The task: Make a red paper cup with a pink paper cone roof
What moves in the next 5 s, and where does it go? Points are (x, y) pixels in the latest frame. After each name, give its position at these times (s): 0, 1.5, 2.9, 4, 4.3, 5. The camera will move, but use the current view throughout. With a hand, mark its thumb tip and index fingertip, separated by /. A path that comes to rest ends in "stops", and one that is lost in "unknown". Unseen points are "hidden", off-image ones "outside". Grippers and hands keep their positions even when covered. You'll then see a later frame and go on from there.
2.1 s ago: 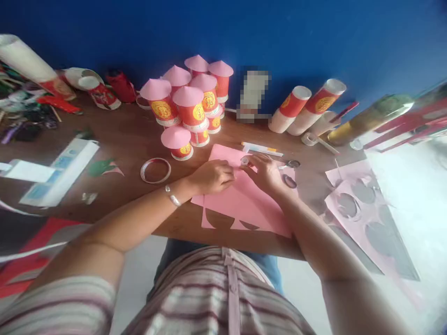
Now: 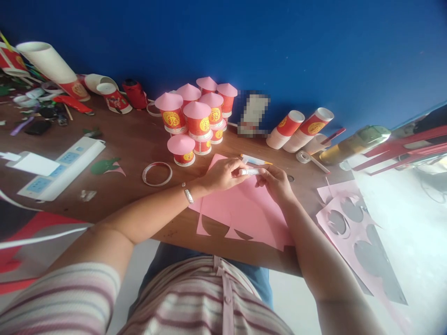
small white glue tube: (251, 171) (260, 162) (254, 167) stops
left hand: (247, 174)/(245, 171) (249, 157)/(243, 155) (233, 182)/(230, 169) (233, 183)/(236, 170) stops
right hand: (260, 169)/(257, 174) (272, 162)/(270, 163) (253, 175)/(252, 172) (242, 191)/(250, 186) (243, 190)/(249, 183) (243, 189)/(248, 182)

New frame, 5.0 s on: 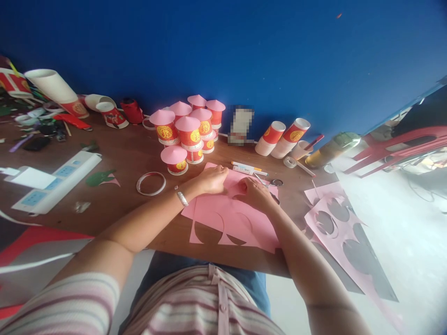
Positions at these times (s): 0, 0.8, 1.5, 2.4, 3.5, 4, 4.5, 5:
pink paper circle cone: (234, 184) (232, 174) (232, 180) (234, 183) (230, 186) (230, 177) (233, 181) (232, 180)
left hand: (226, 192)/(225, 178) (232, 167)/(228, 170) (232, 173)/(226, 174) (240, 178)/(227, 179) (242, 179)/(230, 182) (230, 163)/(222, 168) (236, 168)/(227, 174) (234, 166)/(225, 173)
right hand: (235, 195)/(240, 188) (238, 179)/(241, 181) (242, 177)/(245, 183) (239, 179)/(247, 183) (235, 182)/(244, 187) (247, 170)/(240, 182) (235, 183)/(237, 188) (235, 183)/(232, 184)

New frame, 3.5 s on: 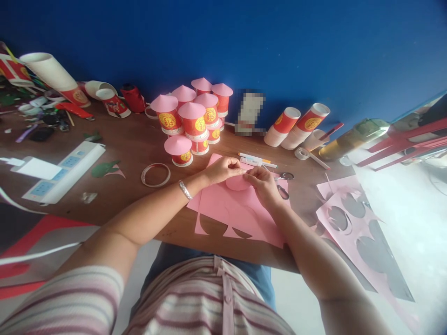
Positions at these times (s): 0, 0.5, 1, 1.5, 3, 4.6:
pink paper circle cone: (237, 179) (237, 169) (240, 173) (239, 173) (240, 174) (237, 178)
left hand: (250, 172)/(237, 175) (237, 154)/(229, 160) (244, 159)/(234, 166) (242, 157)/(231, 165) (245, 170)/(240, 175) (246, 165)/(238, 174)
right hand: (242, 175)/(252, 180) (257, 162)/(248, 175) (243, 176)/(244, 181) (242, 176)/(239, 177) (247, 170)/(252, 174) (247, 169)/(247, 180)

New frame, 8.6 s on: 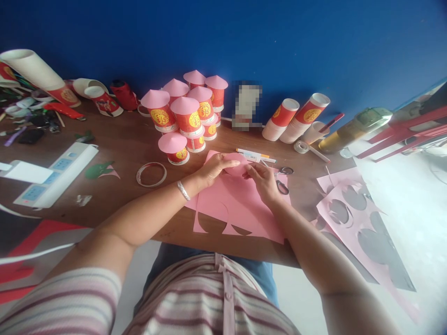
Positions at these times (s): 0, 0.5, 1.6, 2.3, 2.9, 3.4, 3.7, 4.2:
pink paper circle cone: (236, 165) (231, 157) stops
black-handled scissors: (280, 176) (276, 171) (287, 170) (249, 173) stops
left hand: (243, 162)/(244, 165) (235, 154)/(233, 153) (232, 152)/(230, 150) (233, 150)/(232, 151) (236, 153)/(234, 156) stops
right hand: (244, 165)/(244, 173) (266, 163)/(263, 167) (283, 175)/(282, 167) (245, 178)/(242, 169) (242, 179)/(239, 171) stops

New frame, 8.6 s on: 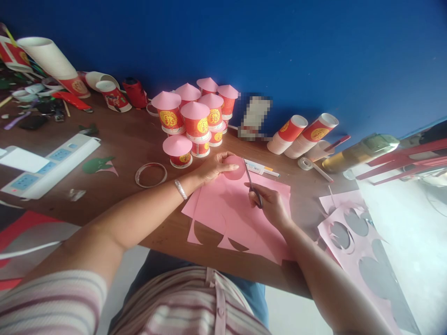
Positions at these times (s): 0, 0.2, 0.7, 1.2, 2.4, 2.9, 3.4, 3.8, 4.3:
black-handled scissors: (252, 186) (252, 186) (253, 185) (253, 186) (253, 186) (253, 186) (253, 185) (291, 174) (311, 173)
left hand: (242, 168)/(236, 161) (241, 167)/(237, 160) (239, 165)/(236, 155) stops
right hand: (248, 190)/(242, 186) (248, 189)/(242, 186) (248, 190)/(243, 186) (249, 190)/(243, 187) (248, 191)/(243, 187) (249, 190)/(243, 186) (249, 190)/(244, 186) (289, 175)/(276, 176) (329, 169)/(309, 168)

